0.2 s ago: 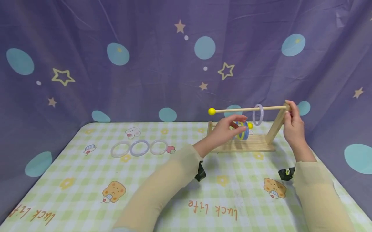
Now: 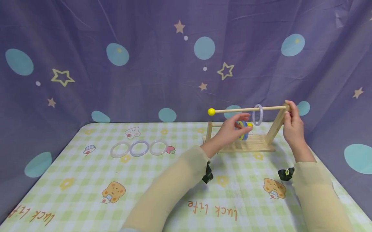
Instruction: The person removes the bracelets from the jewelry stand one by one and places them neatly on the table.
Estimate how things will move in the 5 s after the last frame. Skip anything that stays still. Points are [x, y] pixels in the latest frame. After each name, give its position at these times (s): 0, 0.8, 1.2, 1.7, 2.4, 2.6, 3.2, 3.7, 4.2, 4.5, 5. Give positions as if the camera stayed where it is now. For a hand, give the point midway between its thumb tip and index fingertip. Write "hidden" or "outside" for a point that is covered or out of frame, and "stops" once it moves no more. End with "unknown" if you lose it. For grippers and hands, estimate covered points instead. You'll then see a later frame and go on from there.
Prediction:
lavender bracelet: [258, 115] [258, 115] [251, 116] [243, 117] [227, 119] [223, 118] [214, 118] [208, 115] [197, 109] [190, 113] [182, 128]
left hand: [247, 121] [257, 123] [250, 122] [240, 125] [225, 127] [221, 127] [210, 127] [202, 123] [191, 117] [182, 116] [174, 121]

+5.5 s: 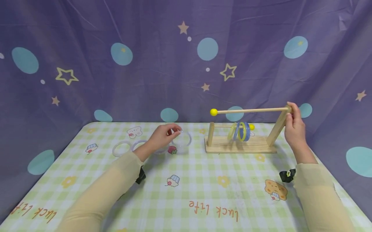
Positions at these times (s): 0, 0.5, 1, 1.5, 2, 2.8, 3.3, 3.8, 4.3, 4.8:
lavender bracelet: [181, 139] [183, 146] [182, 149] [178, 147] stops
left hand: [177, 132] [180, 138] [180, 142] [176, 141] [175, 139] [195, 143] [215, 142] [235, 144] [246, 144] [245, 141]

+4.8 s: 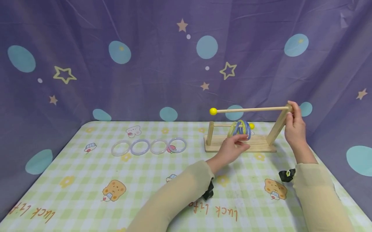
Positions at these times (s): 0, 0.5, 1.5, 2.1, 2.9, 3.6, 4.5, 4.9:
blue bracelet: [248, 130] [248, 130] [249, 131] [256, 131] [240, 143] [202, 158] [162, 164] [147, 167]
left hand: [245, 140] [248, 140] [247, 137] [251, 136] [231, 147] [194, 157] [153, 157] [139, 159]

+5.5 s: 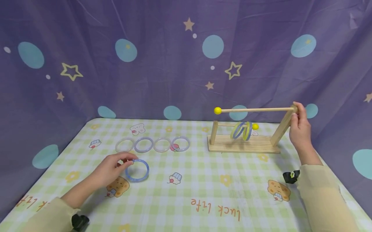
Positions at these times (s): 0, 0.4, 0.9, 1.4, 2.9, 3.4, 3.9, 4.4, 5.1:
blue bracelet: [137, 170] [124, 168] [120, 170] [118, 170] [117, 161] stops
left hand: [131, 160] [119, 158] [115, 162] [114, 163] [113, 155] [126, 147] [159, 147] [189, 148] [224, 141]

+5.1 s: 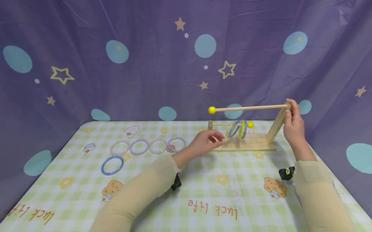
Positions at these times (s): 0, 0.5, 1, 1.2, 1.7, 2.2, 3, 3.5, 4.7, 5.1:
blue bracelet: [244, 130] [244, 130] [244, 130] [244, 130] [246, 130] [246, 130] [259, 132] [250, 148] [171, 152] [151, 157]
left hand: [219, 141] [239, 143] [241, 141] [241, 138] [244, 136] [243, 134] [250, 134] [240, 146] [163, 147] [143, 150]

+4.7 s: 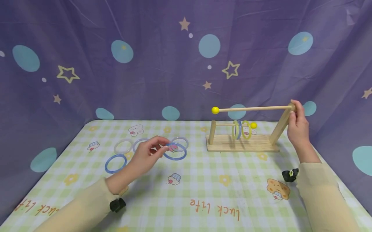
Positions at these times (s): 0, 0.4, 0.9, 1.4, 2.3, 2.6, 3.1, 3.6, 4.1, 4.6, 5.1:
blue bracelet: [174, 151] [154, 156] [147, 164] [143, 168] [142, 169] [141, 170] [137, 167] [137, 164] stops
left hand: [166, 146] [146, 149] [142, 157] [140, 161] [140, 160] [141, 161] [138, 158] [137, 156] [137, 155] [136, 155] [145, 151]

